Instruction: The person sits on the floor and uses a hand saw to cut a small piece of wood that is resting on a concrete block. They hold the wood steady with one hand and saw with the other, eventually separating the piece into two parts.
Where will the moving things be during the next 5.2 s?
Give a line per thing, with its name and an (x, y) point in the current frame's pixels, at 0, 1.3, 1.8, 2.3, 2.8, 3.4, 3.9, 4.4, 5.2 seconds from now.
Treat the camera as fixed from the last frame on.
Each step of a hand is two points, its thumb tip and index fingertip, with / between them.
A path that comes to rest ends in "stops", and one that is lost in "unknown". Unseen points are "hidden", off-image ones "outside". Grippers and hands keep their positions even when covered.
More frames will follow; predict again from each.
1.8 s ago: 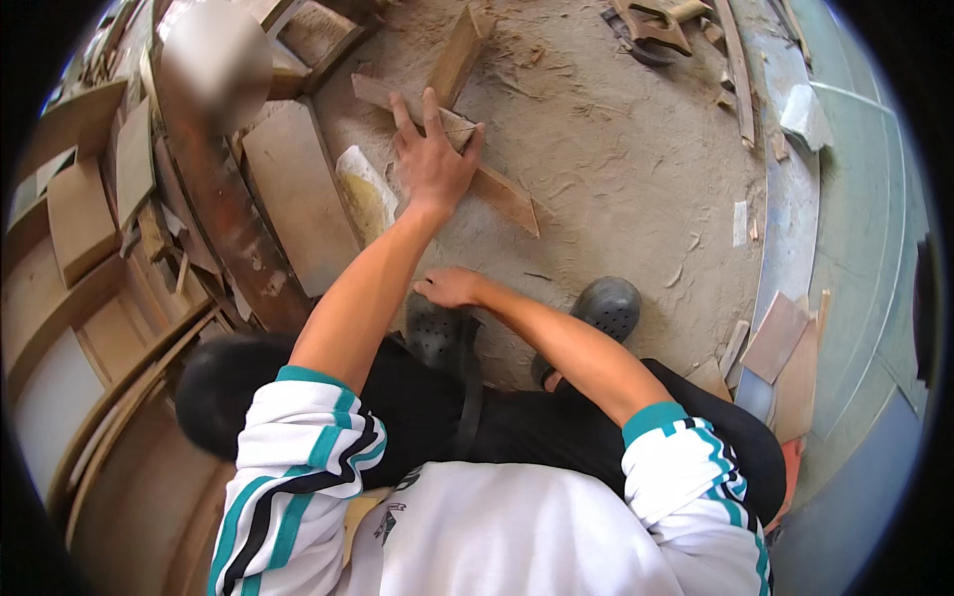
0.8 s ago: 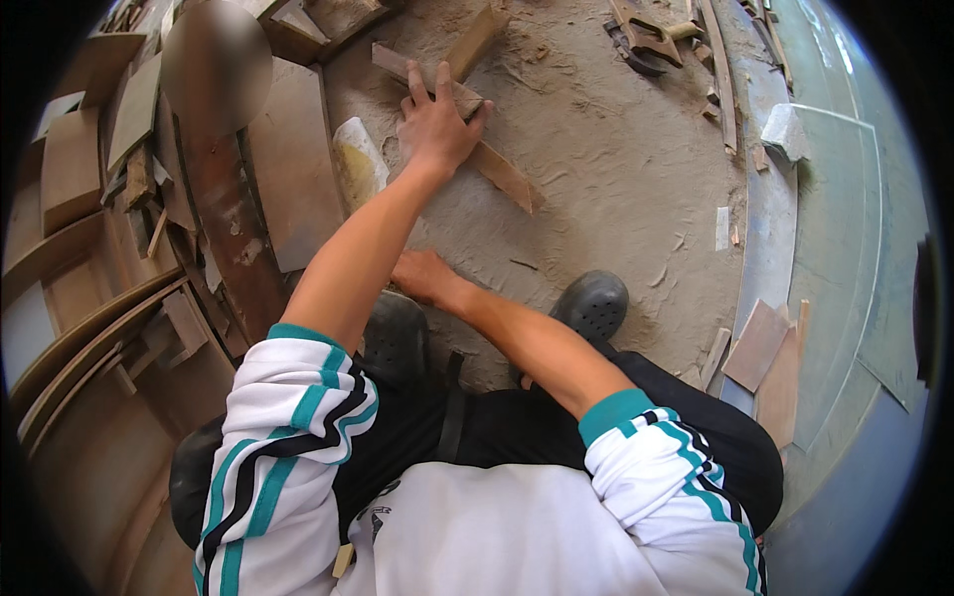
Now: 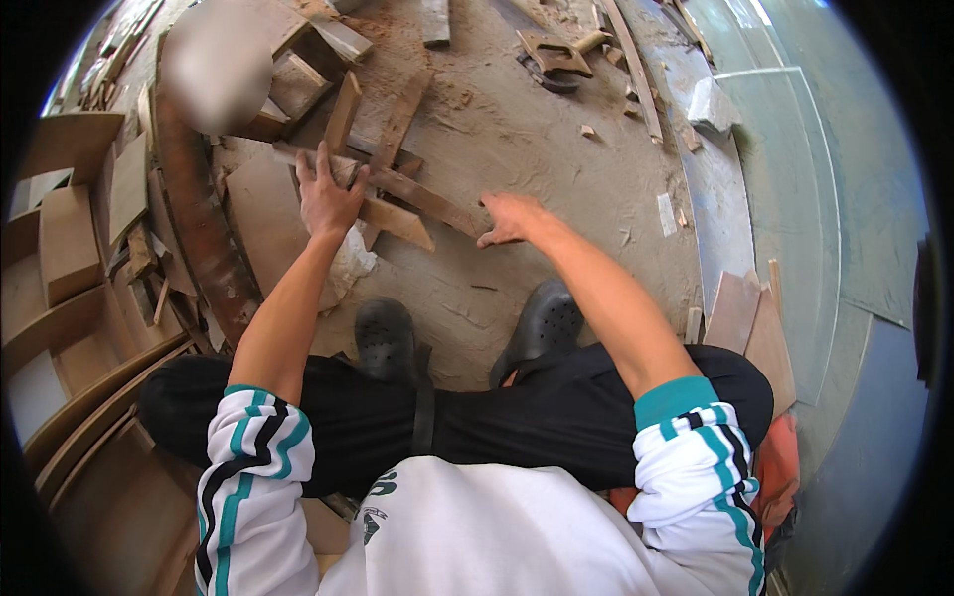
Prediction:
large crossed wooden slat frame: (395, 176) (481, 52) (270, 26) (245, 78) (247, 72) (256, 63) (248, 67) (233, 79) (252, 76)
small crossed wooden slat frame: (349, 191) (400, 186) (395, 188) (395, 188) (414, 168) (572, 167) (525, 92) stops
small gray rectangular block: (435, 21) (435, 21) (435, 21) (435, 21) (435, 21) (435, 21) (435, 21) (442, 15) outside
left hand: (366, 168)/(322, 141) (446, 175)/(417, 145) (194, 56)/(209, 71) (242, 60)/(221, 52) (238, 53)/(222, 47) (241, 48)/(222, 44) (236, 53)/(217, 48) (234, 54)/(213, 56) (258, 33)/(240, 33)
right hand: (483, 242)/(487, 204) (550, 129)/(584, 103) (297, 97)/(343, 79) (365, 129)/(398, 119) (432, 182)/(455, 162) (607, 188)/(608, 168) (453, 64)/(475, 44) (437, 61)/(467, 39) (325, 25)/(358, 1)

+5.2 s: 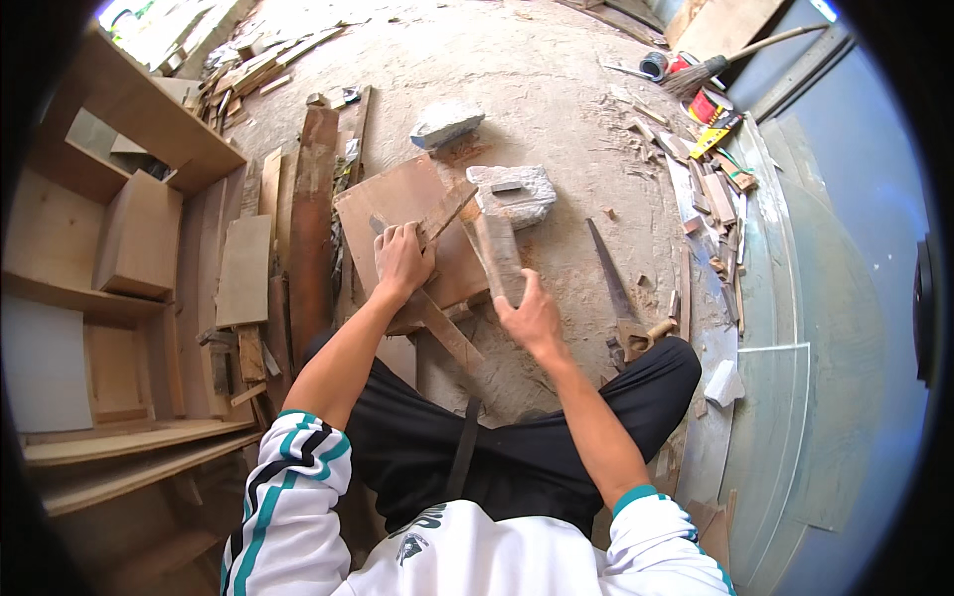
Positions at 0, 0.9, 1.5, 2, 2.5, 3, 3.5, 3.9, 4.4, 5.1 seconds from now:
large crossed wooden slat frame: (417, 283) (427, 286) (428, 291) (433, 293) (438, 299) (437, 296) stops
small gray rectangular block: (499, 256) (433, 203) (425, 195) (424, 187) (423, 186) (423, 186) (420, 183) stops
hand saw with wooden handle: (620, 295) (620, 295) (620, 295) (620, 295) (620, 298) (611, 297) (600, 281) (534, 238) (499, 232) (477, 234)
left hand: (434, 243)/(414, 224) (445, 243)/(422, 224) (446, 245)/(419, 225) (448, 213)/(428, 192) (451, 213)/(433, 195) (448, 212)/(434, 196) (443, 194)/(434, 194) (449, 194)/(438, 196) (451, 196)/(443, 190) (453, 192)/(448, 192)
right hand: (503, 299)/(527, 274) (457, 236)/(472, 232) (454, 231)/(460, 235) (532, 278)/(535, 278) (611, 360)/(633, 340) (614, 353)/(625, 343) (607, 302)/(606, 312) (529, 291)/(541, 299) (504, 290)/(515, 301) (490, 290)/(497, 304)

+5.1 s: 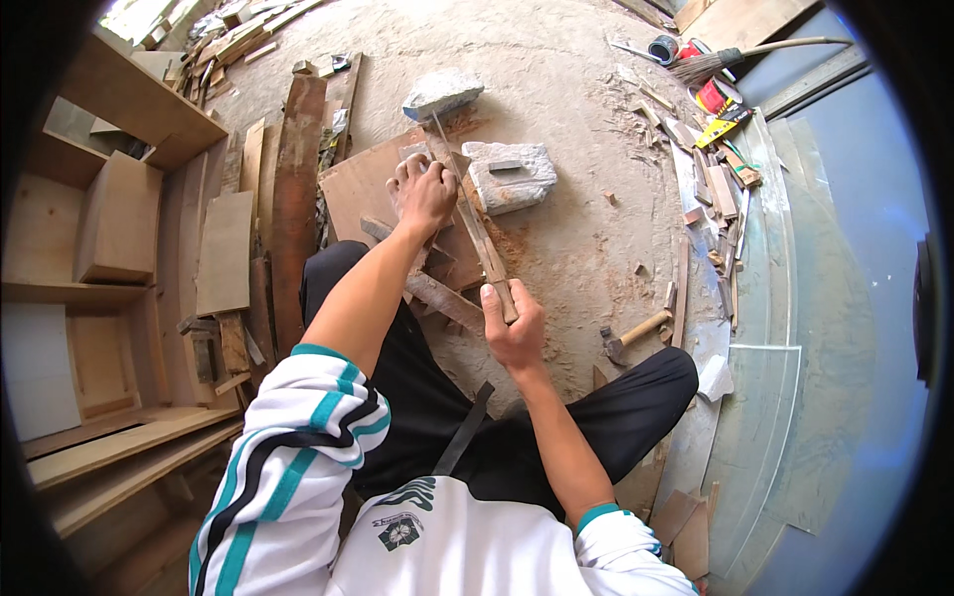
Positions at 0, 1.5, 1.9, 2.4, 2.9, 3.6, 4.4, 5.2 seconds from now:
hand saw with wooden handle: (475, 226) (490, 242) (484, 241) (486, 240) (484, 254) (468, 184) (475, 237) (491, 267)
left hand: (446, 172)/(440, 171) (444, 159)/(439, 166) (445, 159)/(440, 167) (446, 157)/(442, 165) (442, 159)/(442, 165) (451, 158)/(450, 164) (439, 157)/(435, 165) (422, 161)/(397, 156)
right hand: (488, 287)/(494, 300) (499, 327)/(509, 342) (500, 318)/(509, 337) (511, 327)/(515, 343) (509, 329)/(509, 345) (487, 247)/(491, 267) (505, 316)/(500, 330) (518, 353)/(524, 376)

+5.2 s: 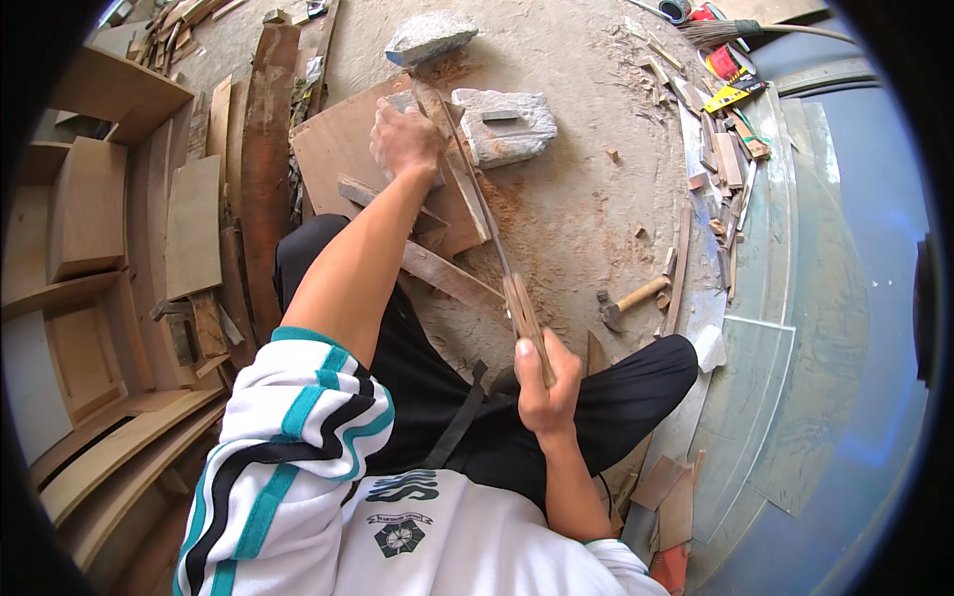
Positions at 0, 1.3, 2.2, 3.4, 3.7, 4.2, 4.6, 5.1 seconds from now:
large crossed wooden slat frame: (419, 250) (425, 253) (428, 249) (435, 234) (423, 223) (415, 211) stops
small gray rectangular block: (401, 106) (415, 104) (416, 105) (417, 116) (417, 107) (420, 99) (416, 105) (399, 105)
hand saw with wooden handle: (498, 246) (461, 129) (460, 125) (485, 212) (488, 203) (490, 192) stops
left hand: (411, 111)/(382, 105) (427, 122)/(408, 99) (427, 122)/(406, 100) (443, 159)/(408, 153) (434, 139)/(421, 114) (443, 121)/(435, 98) (443, 114)/(422, 88) (428, 109)/(405, 94)
right hand: (524, 342)/(528, 364) (483, 177)/(481, 208) (478, 174)/(476, 199) (506, 284)/(508, 299) stops

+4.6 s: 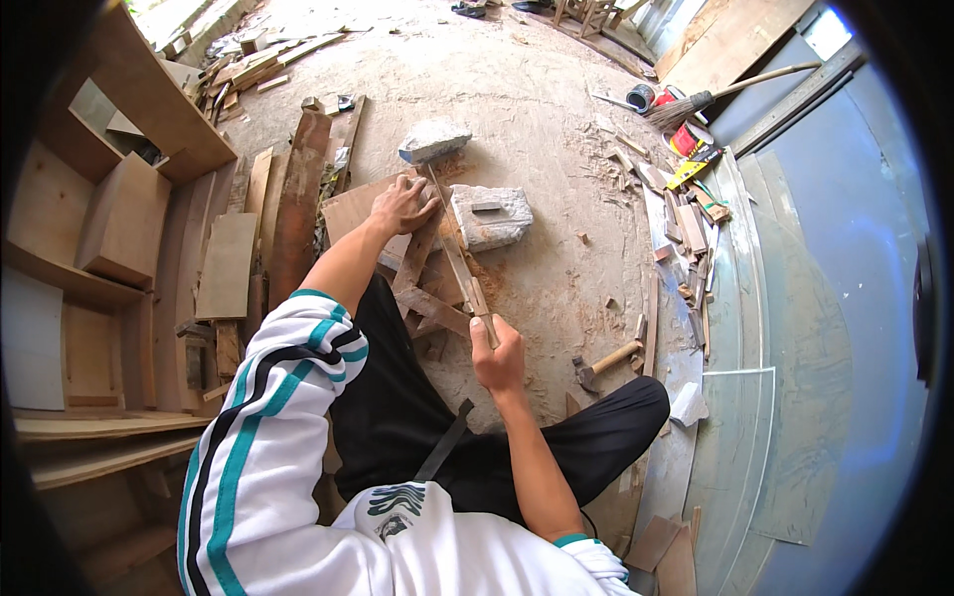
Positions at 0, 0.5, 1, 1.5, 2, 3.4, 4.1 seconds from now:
large crossed wooden slat frame: (411, 277) (414, 282) (416, 297) (428, 305) (429, 306) (418, 305) (421, 299)
hand saw with wooden handle: (464, 253) (462, 252) (468, 253) (470, 245) (455, 211) (449, 218) (455, 237)
left hand: (437, 200)/(423, 180) (426, 196)/(410, 184) (421, 203)/(392, 196) (425, 199)/(389, 196) (433, 201)/(395, 197) (419, 204)/(396, 204) (429, 205)/(419, 206)
right hand: (478, 318)/(481, 336) (481, 316)/(483, 335) (481, 318)/(487, 342) (500, 298)/(495, 326) (476, 259)/(473, 286) (464, 265)/(466, 288) (475, 292)/(473, 310)

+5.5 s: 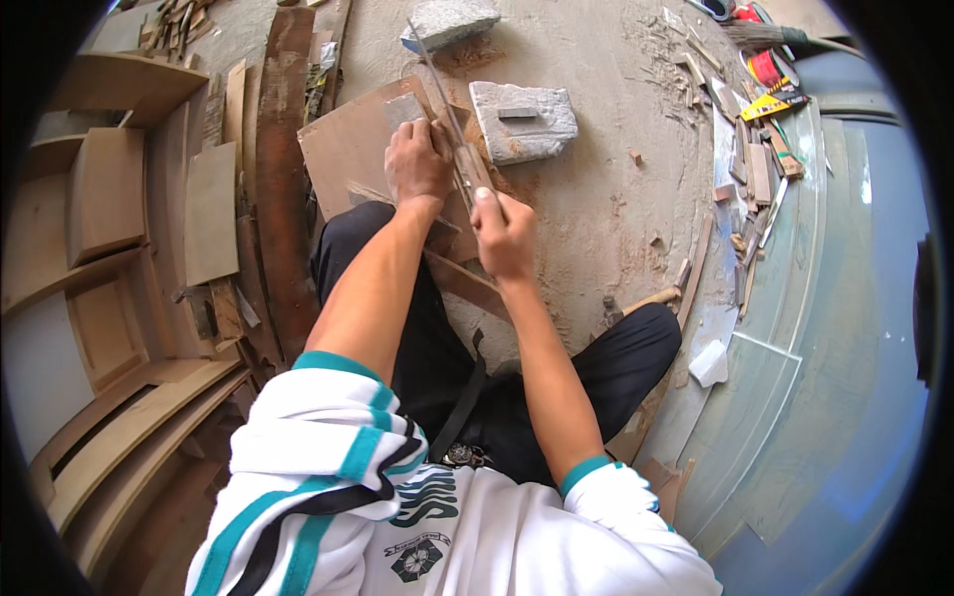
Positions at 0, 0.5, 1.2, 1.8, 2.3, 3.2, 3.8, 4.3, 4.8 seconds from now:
small gray rectangular block: (405, 115) (395, 118) (390, 119) (394, 120) (385, 121) (387, 120) (395, 118) stops
hand saw with wooden handle: (455, 127) (454, 156) (453, 169) (450, 148) (475, 237) (485, 268) (463, 177) (444, 128) (441, 124)
left hand: (440, 123)/(430, 134) (430, 127)/(422, 134) (427, 127)/(418, 137) (427, 129)/(421, 139) (416, 129)/(411, 139) (420, 129)/(414, 139) (425, 125)/(420, 135) (432, 126)/(425, 137) (426, 122)/(420, 130)
right hand: (481, 199)/(477, 225) (488, 236)/(487, 262) (486, 256)/(487, 279) (482, 235)/(484, 261) (501, 324)/(494, 323) (510, 364)/(503, 361) (494, 256)/(493, 281) (479, 200)/(479, 226) (473, 183)/(470, 229)

